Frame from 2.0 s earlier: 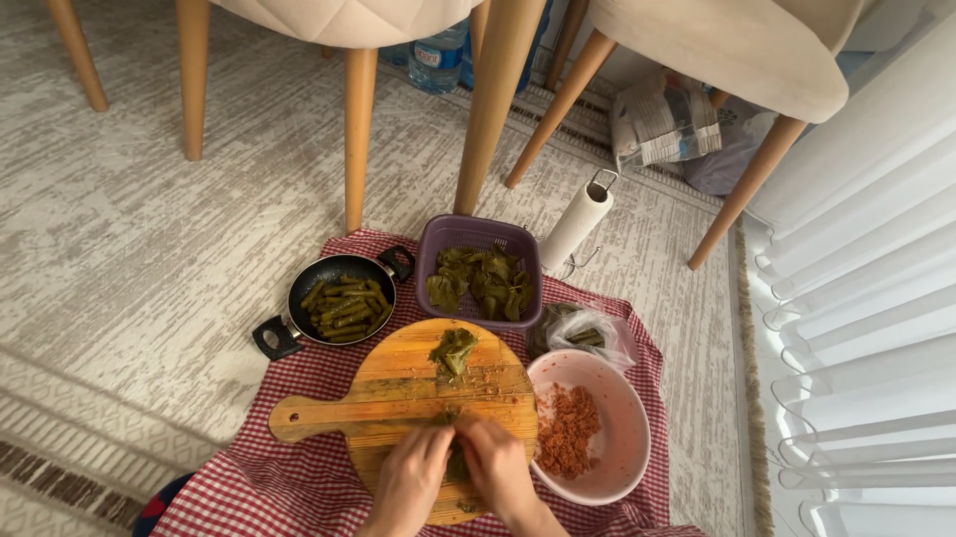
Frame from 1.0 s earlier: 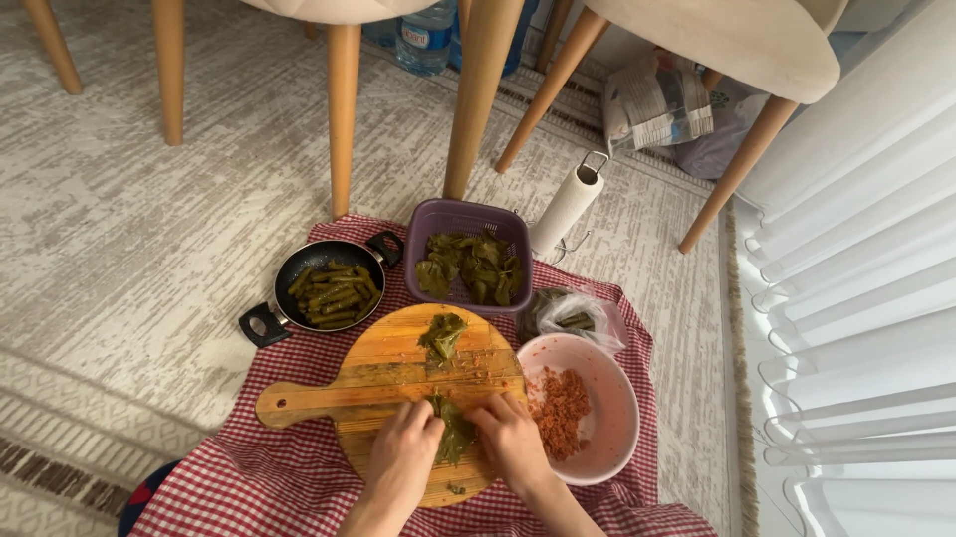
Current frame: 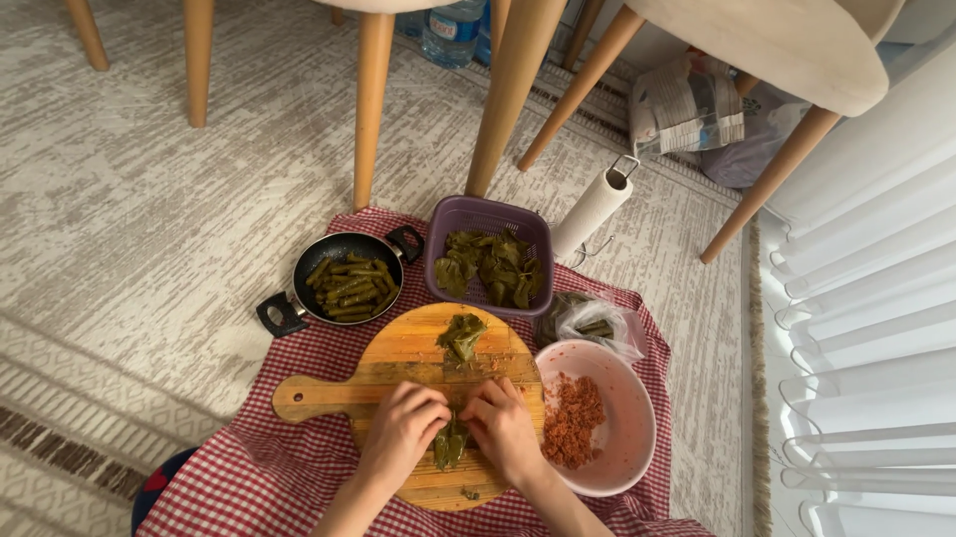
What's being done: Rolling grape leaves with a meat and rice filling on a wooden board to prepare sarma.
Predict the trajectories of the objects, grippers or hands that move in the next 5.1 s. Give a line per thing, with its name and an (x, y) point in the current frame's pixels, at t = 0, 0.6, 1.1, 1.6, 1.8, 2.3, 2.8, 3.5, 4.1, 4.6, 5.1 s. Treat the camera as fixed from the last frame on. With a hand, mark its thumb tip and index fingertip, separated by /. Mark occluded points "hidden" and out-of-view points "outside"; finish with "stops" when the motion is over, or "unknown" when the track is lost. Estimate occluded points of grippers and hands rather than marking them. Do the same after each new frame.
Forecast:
green grape leaf: (450, 439) (455, 444) (458, 448) (458, 452) (461, 456) (450, 448) (445, 450) (447, 438) (411, 367) (345, 277) hidden
green grape leaf: (462, 336) (462, 336) (462, 336) (462, 336) (462, 336) (462, 336) (462, 336) (462, 336) (462, 336) (462, 336) (479, 349)
left hand: (441, 419)/(440, 414) (446, 423)/(451, 422) (448, 426)/(453, 423) (456, 441)/(448, 423) (457, 442)/(447, 431) (451, 450)/(436, 417) (457, 466)/(433, 417) (455, 435)/(420, 391) (404, 377)/(394, 372) (340, 294)/(332, 287) (483, 351)/(473, 342)
right hand: (469, 422)/(468, 414) (462, 424)/(467, 411) (462, 432)/(466, 421) (466, 443)/(469, 431) (463, 446)/(468, 427) (458, 451)/(465, 435) (459, 462)/(466, 447) (462, 443)/(468, 424) (480, 401)/(483, 386) (504, 335)/(497, 325) (501, 350)/(502, 341)

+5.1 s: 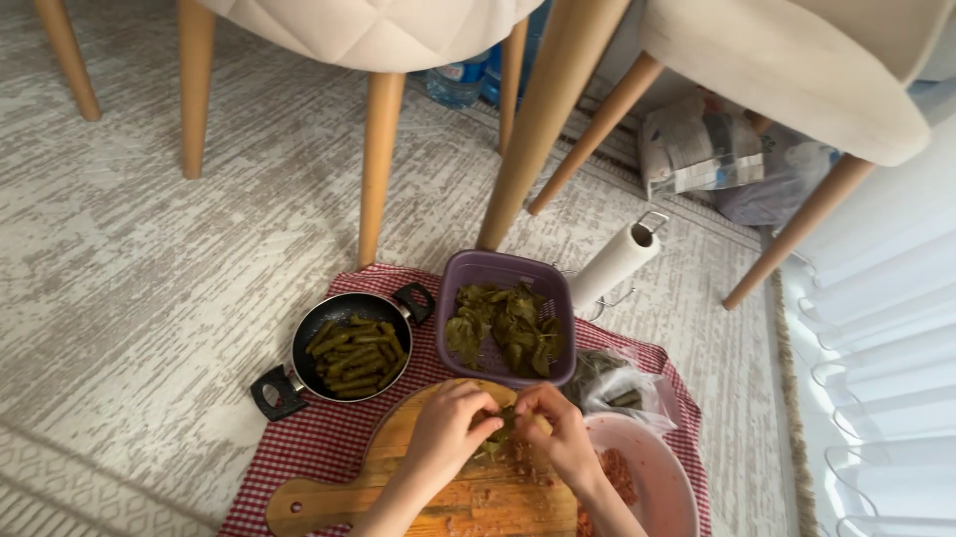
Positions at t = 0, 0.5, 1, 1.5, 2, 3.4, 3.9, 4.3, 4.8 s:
green grape leaf: (497, 431) (485, 419) (494, 477) (506, 486) (505, 491) (476, 488) (490, 497) (485, 494) (497, 491)
left hand: (500, 426)/(489, 415) (477, 391)/(474, 392) outside (486, 458)/(482, 462) (470, 436)/(471, 465) (449, 502)/(456, 485) (442, 515)/(453, 479) (427, 503)/(454, 473) (439, 505)/(455, 472)
right hand: (520, 424)/(520, 414) (516, 432)/(512, 425) (509, 461)/(500, 449) (523, 439)/(509, 457) (517, 436)/(517, 438) (491, 495)/(489, 471) (539, 517)/(542, 462) outside/(543, 468) (606, 447)/(600, 466)

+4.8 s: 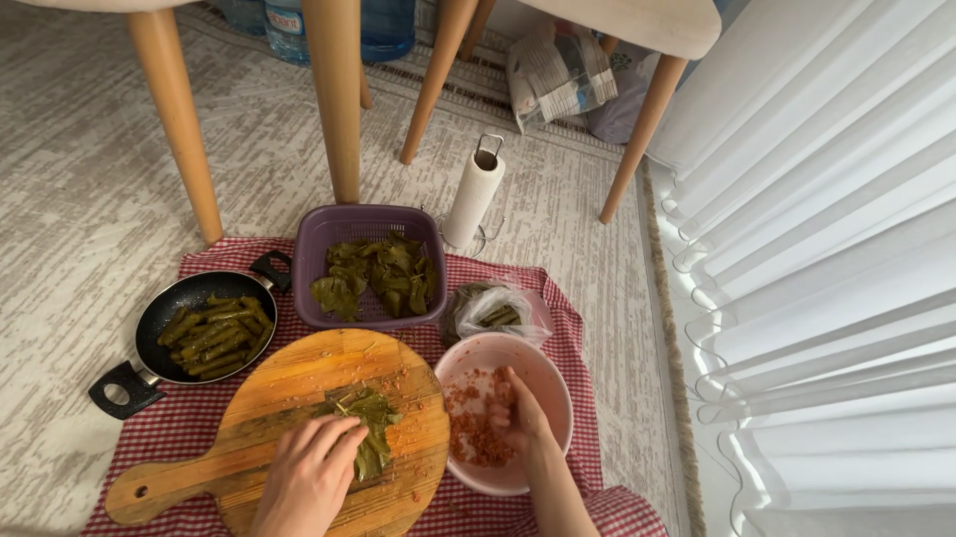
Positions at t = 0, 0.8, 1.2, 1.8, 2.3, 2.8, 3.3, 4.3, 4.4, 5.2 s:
green grape leaf: (363, 427) (364, 455) stops
portion of meat and rice filling: (503, 404) (500, 405) (371, 429) stops
left hand: (347, 459)/(358, 426) (334, 466)/(334, 451) (333, 455)/(334, 437) (372, 446)/(358, 426) (372, 440)/(365, 433) (362, 451)/(357, 439) (386, 442)/(377, 428) (376, 441)/(371, 434) (375, 442)/(372, 436) (348, 438)/(343, 424)
right hand: (512, 373)/(508, 392) (519, 361)/(515, 398) (383, 443)/(359, 424) (381, 443)/(365, 410) (377, 435)/(375, 422) (387, 445)/(374, 421) (393, 435)/(389, 420) (392, 428)/(388, 423) (387, 432)/(386, 426) (392, 405)/(395, 397)

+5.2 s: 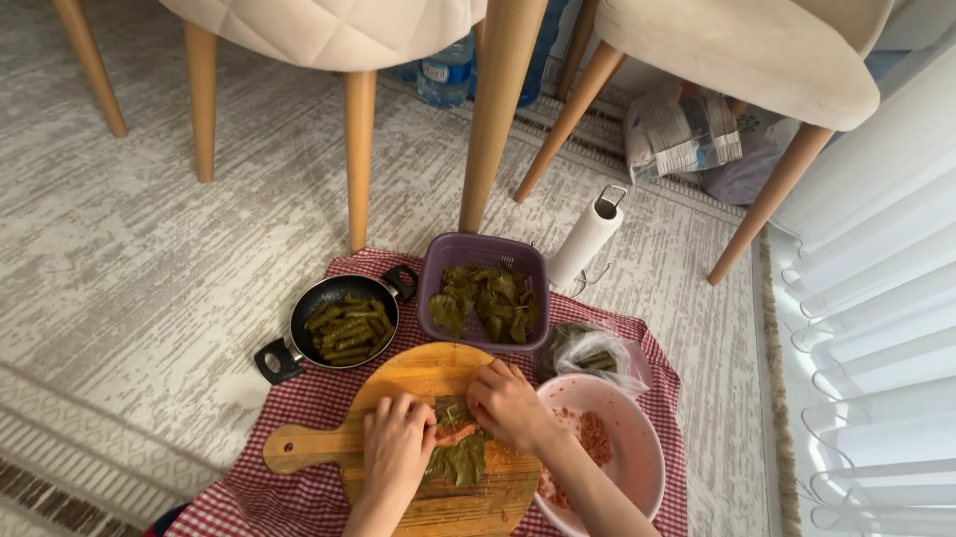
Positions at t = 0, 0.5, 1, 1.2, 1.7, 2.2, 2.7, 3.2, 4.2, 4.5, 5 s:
green grape leaf: (454, 443) (462, 451) (442, 454) (452, 453) (470, 448) (451, 448) (453, 463) (453, 448) (451, 446) (447, 446) (446, 440)
left hand: (427, 435)/(424, 421) (450, 465)/(453, 449) (419, 460)/(411, 448) (437, 450)/(436, 444) (455, 460)/(463, 444) (430, 437)/(425, 421) (444, 450)/(440, 434) (451, 436)/(444, 420) (451, 443)/(436, 386) (448, 433)/(433, 374) (449, 445)/(439, 381)
right hand: (472, 411)/(475, 404) (471, 451)/(464, 443) (471, 478)/(443, 451) (472, 475)/(450, 452) (491, 436)/(492, 424) (465, 431)/(462, 414) (456, 450)/(460, 433) (458, 432)/(463, 419) (452, 438)/(459, 421) (450, 439)/(457, 425) (448, 449)/(458, 426)

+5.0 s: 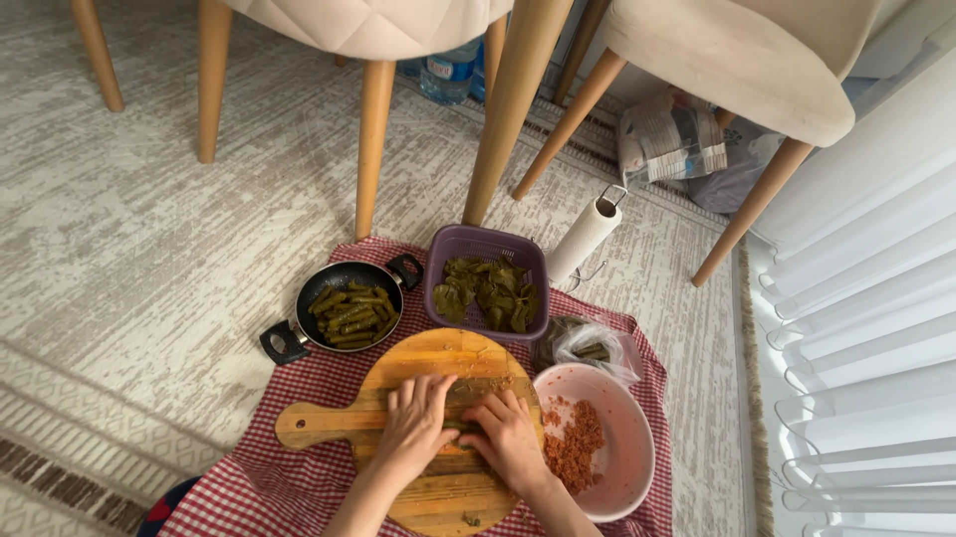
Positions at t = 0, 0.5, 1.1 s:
right hand: (460, 438)/(469, 416) (467, 449)/(467, 441) (460, 447)/(468, 434)

